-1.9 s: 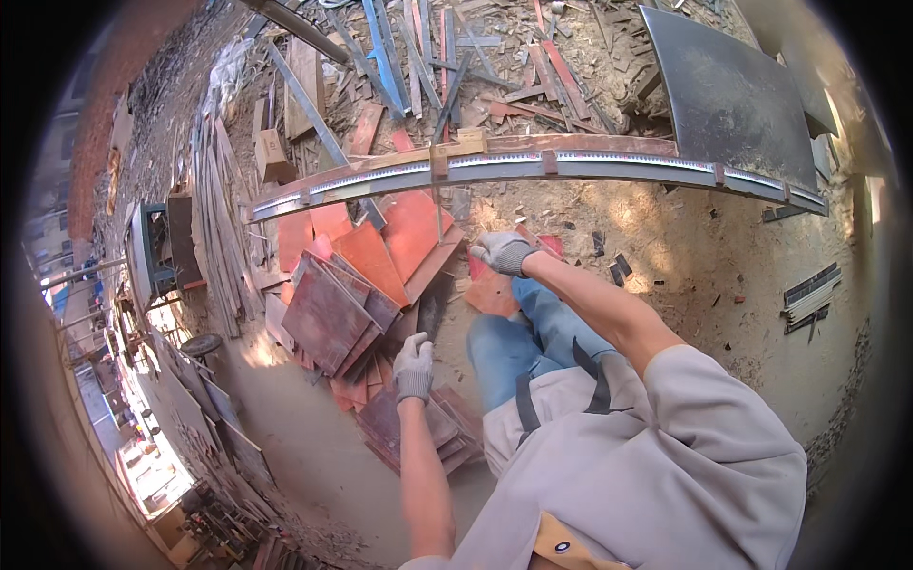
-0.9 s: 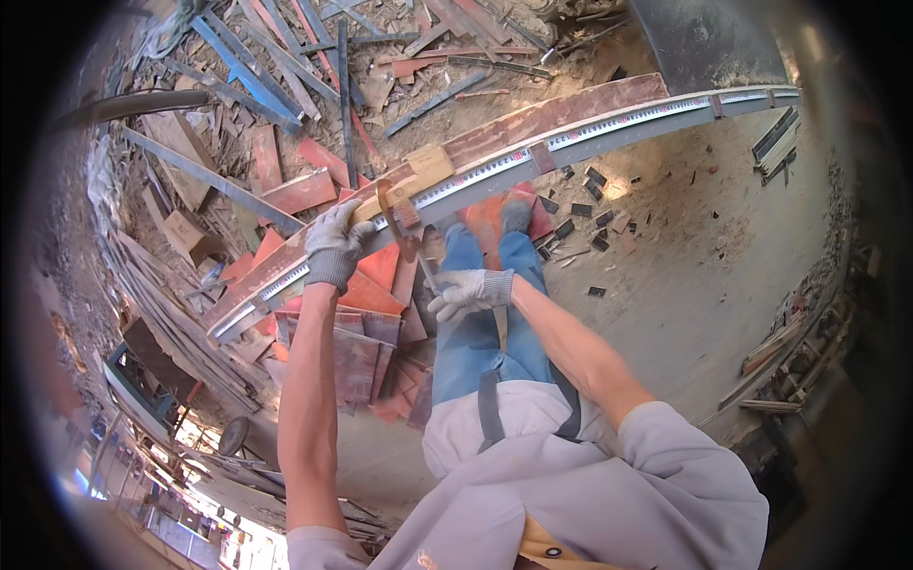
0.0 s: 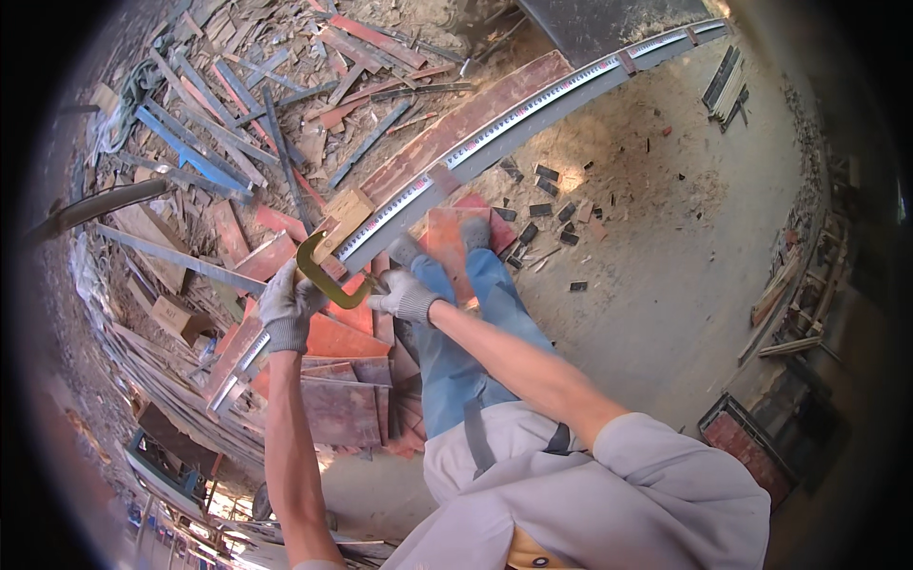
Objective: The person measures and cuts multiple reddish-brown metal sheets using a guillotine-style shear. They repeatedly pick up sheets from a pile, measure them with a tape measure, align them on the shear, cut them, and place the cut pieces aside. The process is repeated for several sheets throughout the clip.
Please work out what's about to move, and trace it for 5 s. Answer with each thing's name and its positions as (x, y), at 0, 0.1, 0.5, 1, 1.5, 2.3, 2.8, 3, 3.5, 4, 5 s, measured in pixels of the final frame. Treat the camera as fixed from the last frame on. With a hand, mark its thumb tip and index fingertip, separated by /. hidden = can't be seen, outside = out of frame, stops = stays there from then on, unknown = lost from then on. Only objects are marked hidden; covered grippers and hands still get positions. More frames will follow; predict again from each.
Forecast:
metal C-clamp: (328, 285) (329, 286) (383, 236) (392, 230) (414, 201) (420, 217) (431, 217) (428, 218) (421, 214) (416, 200) (413, 181)
wooden stop block: (338, 227) (341, 224) (398, 172) (415, 161) (416, 161) (411, 161) (416, 166) (418, 167) (414, 149) (421, 133) (429, 127)
left hand: (307, 280)/(295, 259) (310, 279)/(297, 258) (360, 232)/(348, 212) (384, 211)/(375, 190) (393, 209)/(391, 178) (398, 197)/(393, 169) (414, 197)/(397, 175) (412, 199)/(395, 175) (421, 176)/(404, 154) (426, 169)/(413, 153) (454, 159)/(421, 147)
right hand: (374, 303)/(383, 298) (376, 298)/(382, 296) (438, 244)/(436, 229) (453, 233)/(456, 230) (455, 232)/(454, 241) (472, 271)/(470, 262) (473, 267)/(484, 254) (480, 261)/(463, 273) (487, 249)/(480, 248) (485, 250)/(481, 258) (490, 211)/(475, 221)

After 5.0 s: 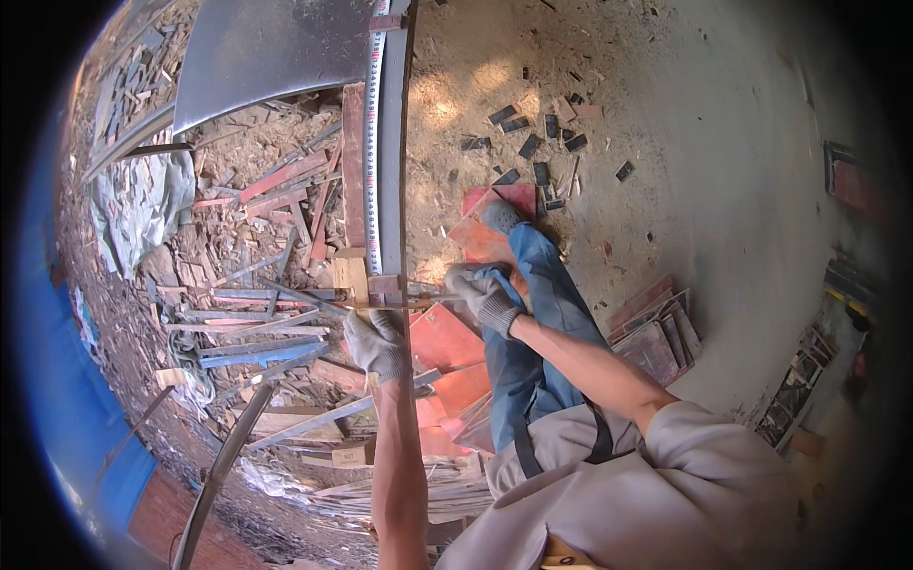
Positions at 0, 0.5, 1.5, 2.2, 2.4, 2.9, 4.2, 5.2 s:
left hand: (378, 304)/(358, 308) (380, 308)/(360, 312) (319, 129)/(305, 134) unknown

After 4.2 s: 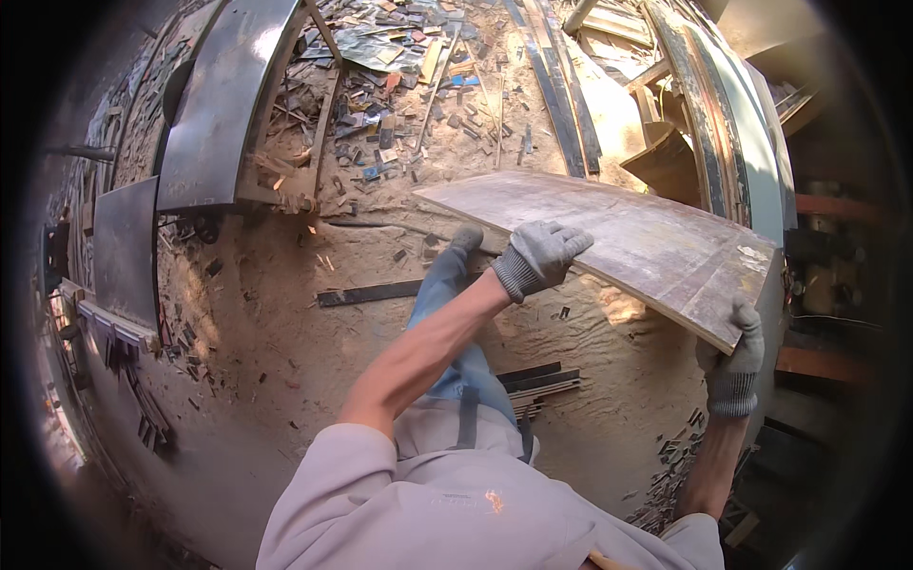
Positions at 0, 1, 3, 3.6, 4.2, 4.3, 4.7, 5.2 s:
large reddish-brown sheet: (628, 239) (215, 227) (138, 250) (134, 260) (139, 247) (137, 245) (135, 264) (139, 277)
left hand: (576, 253)/(590, 235) (93, 397)/(101, 387) (93, 316)/(95, 318) (92, 326)/(95, 329) (90, 303)/(94, 300) (89, 303)/(92, 300) (84, 315)/(86, 312) (88, 335)/(89, 334)
right hand: (742, 303)/(713, 297) (389, 496)/(379, 463) (127, 300)/(143, 298) (122, 304)/(136, 305) (98, 303)/(104, 309) (98, 301)/(105, 306) (122, 321)/(129, 332) (134, 342)/(139, 349)

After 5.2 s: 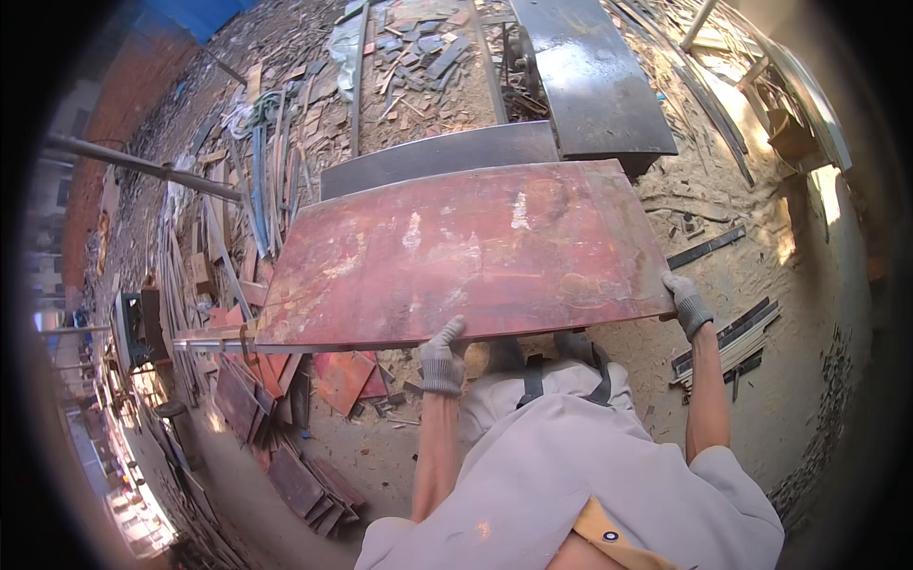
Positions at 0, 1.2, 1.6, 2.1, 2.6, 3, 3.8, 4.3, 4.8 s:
large reddish-brown sheet: (464, 256) (570, 533) (613, 530) (656, 467) (674, 413) (643, 310) stops
left hand: (456, 321)/(456, 318) outside (588, 553)/(584, 547) (626, 516)/(621, 505) outside outside outside outside (332, 534)/(333, 532)
right hand: (664, 270)/(656, 286) (721, 443)/(721, 451) (720, 472)/(720, 479) (735, 477)/(733, 481) (733, 434)/(733, 435) (654, 490)/(652, 492) (403, 536)/(403, 533) (391, 552)/(393, 551) outside

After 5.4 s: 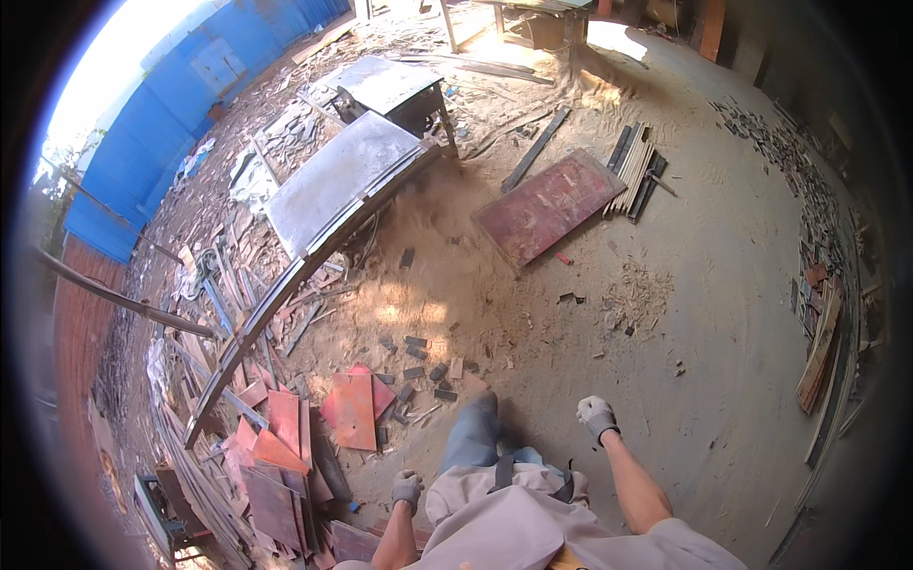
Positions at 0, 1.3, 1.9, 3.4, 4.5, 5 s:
sliding metal table with ruler fence: (342, 182) (368, 185) (334, 172) (321, 146) stops
tape measure: hidden hidden hidden (337, 304) (329, 518) (368, 554)
left hand: (418, 475)/(419, 469) (523, 335)/(528, 339) (347, 319)/(348, 322) (338, 314)/(341, 319) outside outside
right hand: (580, 402)/(580, 405) (402, 181)/(406, 199) (361, 163)/(361, 170) (341, 306)/(332, 321) (333, 523)/(335, 517) (371, 558)/(375, 556)

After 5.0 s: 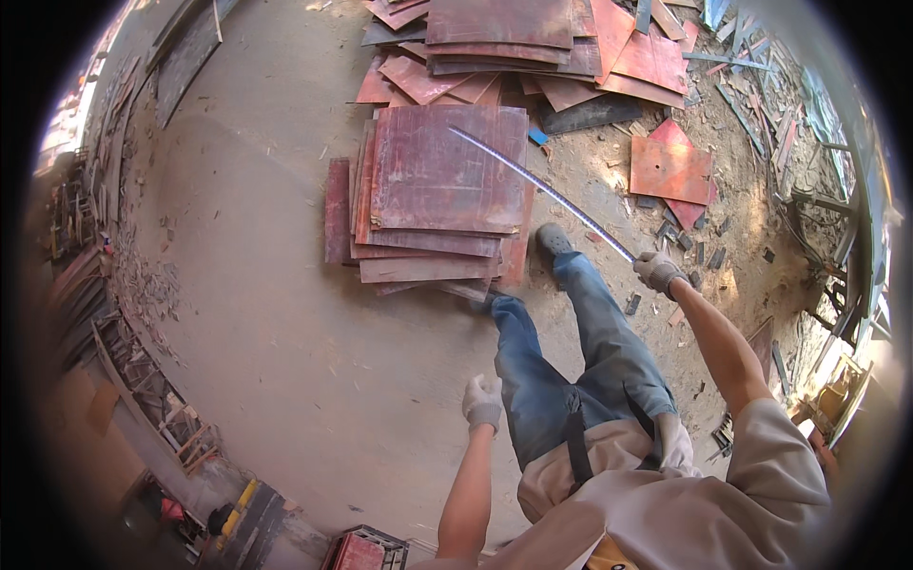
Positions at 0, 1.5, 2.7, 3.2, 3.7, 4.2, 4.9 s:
tape measure: (643, 265) (480, 284) (562, 196) stops
left hand: (500, 380)/(481, 377) (506, 353)/(489, 348) (521, 329)/(505, 325) stops
right hand: (635, 268)/(636, 273) (475, 277)/(477, 281) (556, 195)/(562, 197) stops

